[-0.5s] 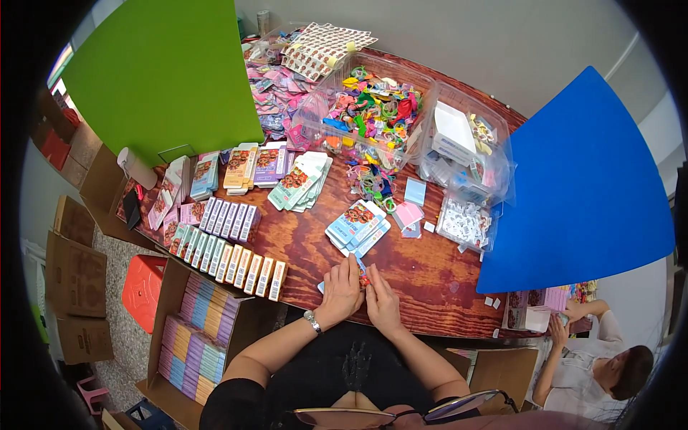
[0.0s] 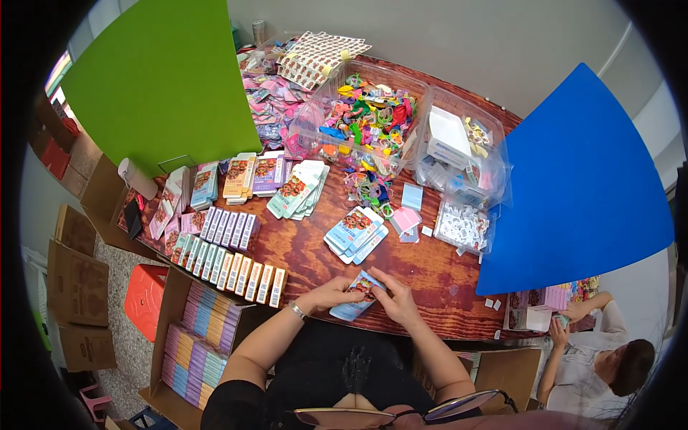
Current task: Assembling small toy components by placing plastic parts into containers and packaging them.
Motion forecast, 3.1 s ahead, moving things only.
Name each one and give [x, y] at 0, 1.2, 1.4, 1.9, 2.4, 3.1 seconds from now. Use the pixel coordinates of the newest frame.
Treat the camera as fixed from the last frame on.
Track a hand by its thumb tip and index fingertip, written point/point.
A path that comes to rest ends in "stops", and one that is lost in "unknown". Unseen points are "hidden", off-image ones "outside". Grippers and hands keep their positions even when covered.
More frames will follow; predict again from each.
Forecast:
light blue printed flat carton: [358, 295] [435, 288] [441, 295] stops
light blue printed flat carton: [349, 228] [344, 219] [350, 212] [351, 238] [354, 261] [360, 272]
left hand: [364, 292]/[371, 289] [347, 224]/[347, 196] [333, 222]/[344, 192] [349, 257]/[339, 216] [362, 279]/[341, 245] [362, 290]/[358, 264]
right hand: [373, 288]/[374, 268] [439, 269]/[443, 260] [422, 267]/[429, 252] [364, 251]/[372, 229] [365, 275]/[371, 258] [368, 273]/[366, 266]

